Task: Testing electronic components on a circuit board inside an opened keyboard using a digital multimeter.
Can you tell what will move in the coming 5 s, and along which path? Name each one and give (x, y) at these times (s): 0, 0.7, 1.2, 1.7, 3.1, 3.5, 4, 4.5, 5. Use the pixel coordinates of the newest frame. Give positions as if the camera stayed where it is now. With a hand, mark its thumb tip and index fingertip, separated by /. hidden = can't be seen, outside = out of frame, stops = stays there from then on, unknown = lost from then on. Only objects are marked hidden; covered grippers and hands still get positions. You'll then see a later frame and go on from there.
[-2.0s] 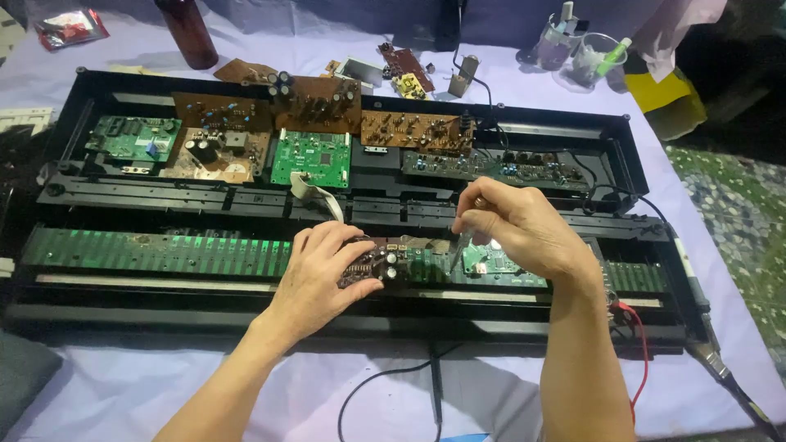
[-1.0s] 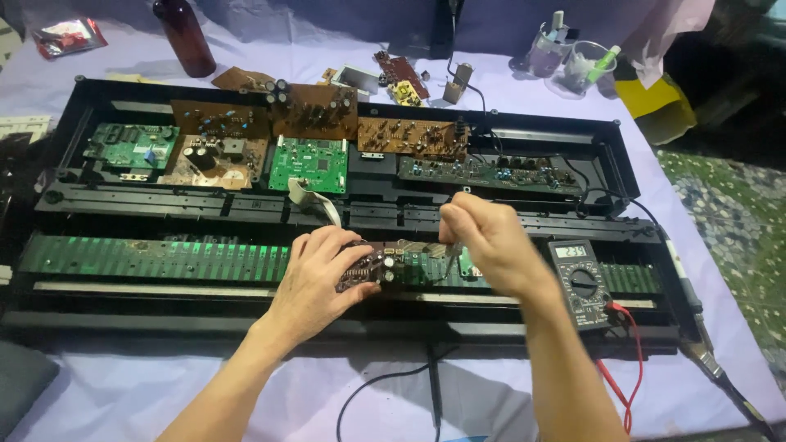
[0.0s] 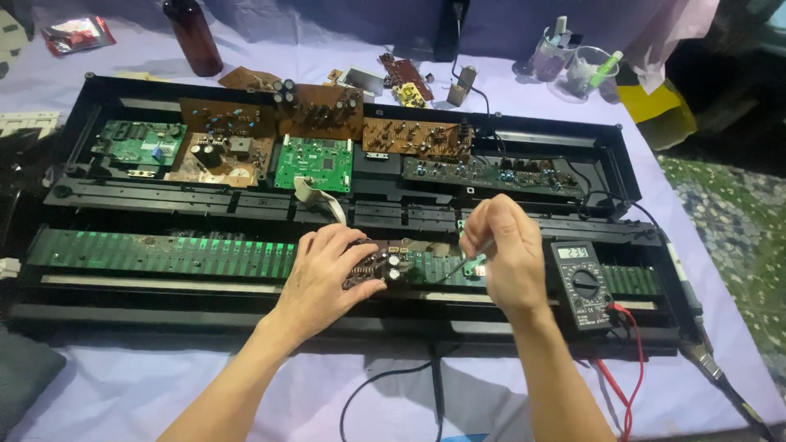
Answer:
right hand: (497, 204)/(482, 241) (502, 201)/(473, 223) (505, 202)/(500, 254) (521, 205)/(491, 242) (506, 208)/(463, 233) (527, 213)/(477, 251) (480, 212)/(477, 227) (468, 233)/(468, 232) (470, 241)/(477, 217)

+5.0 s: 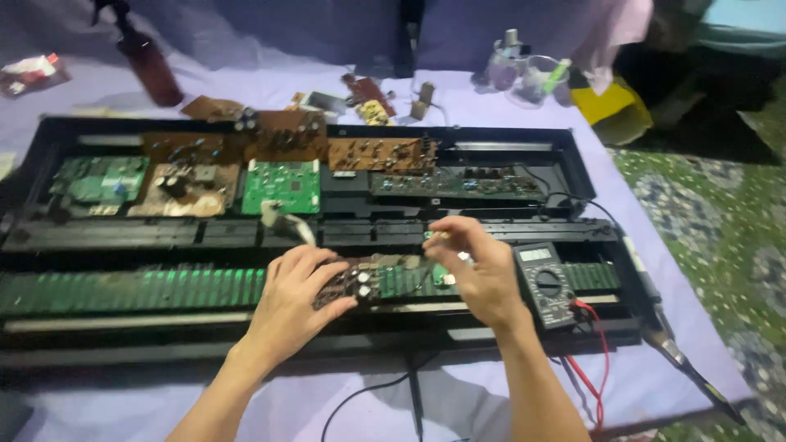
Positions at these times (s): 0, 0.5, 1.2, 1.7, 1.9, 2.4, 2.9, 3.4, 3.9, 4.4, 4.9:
thin metal screwdriver: (432, 266) (427, 263) (429, 260) (424, 266) (426, 266) (435, 260) (443, 254) (428, 256) (433, 258) (426, 265) (424, 265)
right hand: (430, 252)/(433, 228) (428, 238)/(427, 220) (425, 240)/(437, 227) (431, 258)/(417, 227) (422, 245)/(423, 220) (427, 243)/(426, 226) (437, 250)/(433, 230) (435, 253)/(419, 232) (434, 237)/(437, 215) (422, 263)/(414, 236) (425, 257)/(410, 237)

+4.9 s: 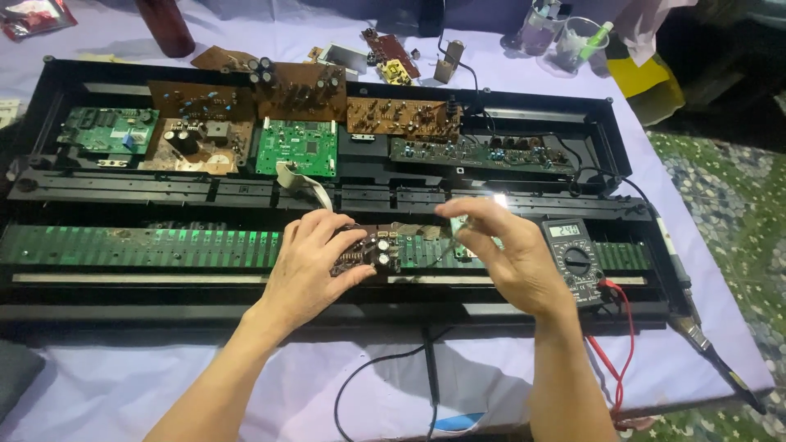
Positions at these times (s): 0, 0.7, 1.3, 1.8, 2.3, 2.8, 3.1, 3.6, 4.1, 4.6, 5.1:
thin metal screwdriver: (454, 236) (464, 231) (515, 219) (520, 222) hidden hidden hidden hidden hidden (564, 209) (528, 230)
left hand: (372, 269)/(362, 236) (372, 270)/(362, 237) (373, 270)/(363, 236) (373, 269)/(363, 236) (373, 268)/(363, 236) (373, 268)/(363, 236) (372, 267)/(362, 236) (470, 294)/(462, 260) (476, 290)/(462, 252) (464, 290)/(463, 252) (461, 289)/(469, 265)
right hand: (457, 228)/(441, 205) (477, 207)/(471, 194) (555, 176)/(550, 175) (531, 188)/(521, 185) (478, 241)/(475, 227) (471, 242)/(466, 230) (476, 246)/(473, 237) (480, 245)/(476, 235) (478, 238)/(475, 229) (595, 191)/(570, 193) (545, 192)/(540, 191)

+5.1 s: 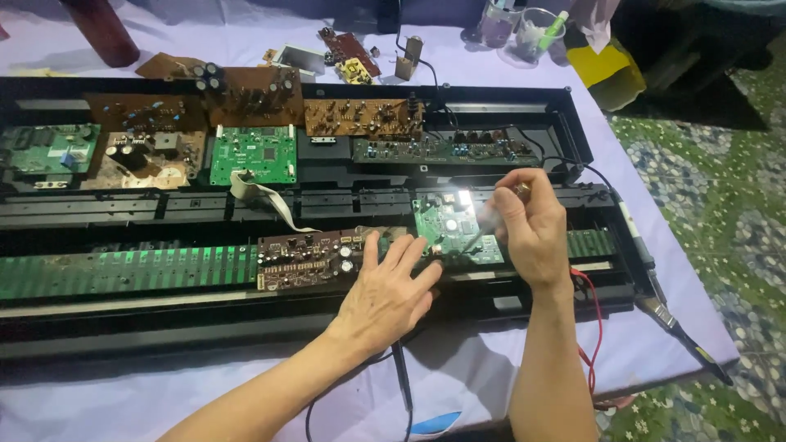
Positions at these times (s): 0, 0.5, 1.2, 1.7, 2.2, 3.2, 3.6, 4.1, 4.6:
thin metal screwdriver: (488, 226) (484, 226) (480, 235) (471, 250) (467, 252) (463, 252) (492, 235) (483, 231) (468, 244)
right hand: (501, 187)/(497, 186) (495, 191)/(489, 189) (500, 199)/(471, 221) (536, 187)/(512, 241) (526, 192)/(509, 249) (475, 181)/(459, 224) (546, 184)/(505, 199) (538, 186)/(490, 199) (485, 185)/(471, 203)

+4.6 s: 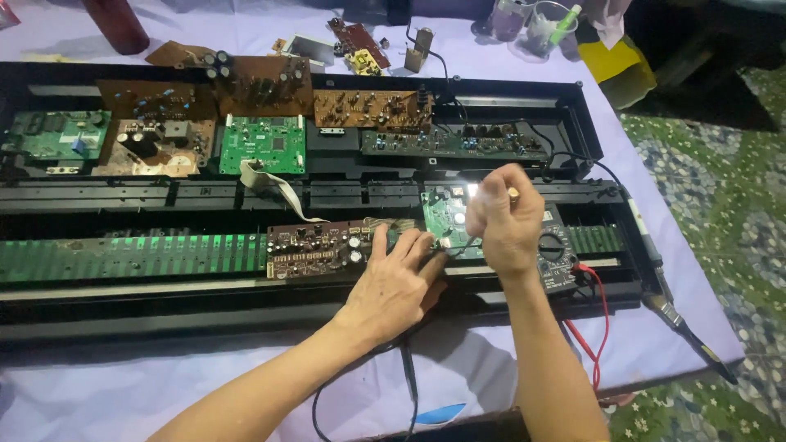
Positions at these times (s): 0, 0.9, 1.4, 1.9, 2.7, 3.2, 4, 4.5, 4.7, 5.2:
thin metal screwdriver: (476, 236) (478, 237) (488, 223) (491, 224) (487, 223) (485, 233) (501, 211) (490, 224) (486, 225) (494, 223)
left hand: (436, 283)/(442, 256) (433, 278)/(439, 256) (427, 279)/(439, 256) (433, 281)/(437, 257) (433, 284)/(437, 259) (431, 275)/(422, 273) (315, 248)/(309, 238) stops
right hand: (496, 177)/(480, 195) (536, 174)/(502, 199) (538, 172)/(501, 194) (545, 167)/(508, 184) (546, 170)/(513, 180) (532, 170)/(505, 221) (519, 182)/(511, 157) (505, 207)/(490, 183) (489, 205)/(486, 185) (517, 207)/(497, 179)

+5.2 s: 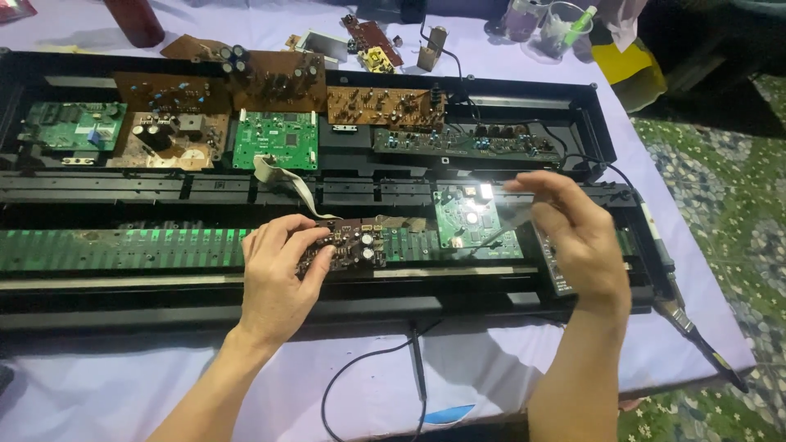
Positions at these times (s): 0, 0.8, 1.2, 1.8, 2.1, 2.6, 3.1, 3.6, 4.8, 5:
thin metal screwdriver: (511, 222) (505, 227) (507, 221) (499, 221) (500, 219) (503, 213) (489, 198) (498, 202) (428, 197) (427, 199)
left hand: (331, 244)/(326, 234) (330, 245)/(325, 236) (330, 246)/(327, 236) (330, 246)/(327, 236) (330, 247)/(327, 238) (359, 254)/(348, 221) (365, 274)/(354, 229) (361, 274)/(355, 231) (361, 265)/(350, 232) (361, 266)/(350, 233)
right hand: (534, 207)/(515, 178) (526, 214)/(510, 190) (512, 196)/(510, 175) (500, 208)/(493, 186) (502, 200)/(501, 183) (510, 185)/(514, 173) (481, 173)/(482, 160) (506, 168)/(505, 157) (447, 155)/(443, 155) (448, 156)/(444, 156)

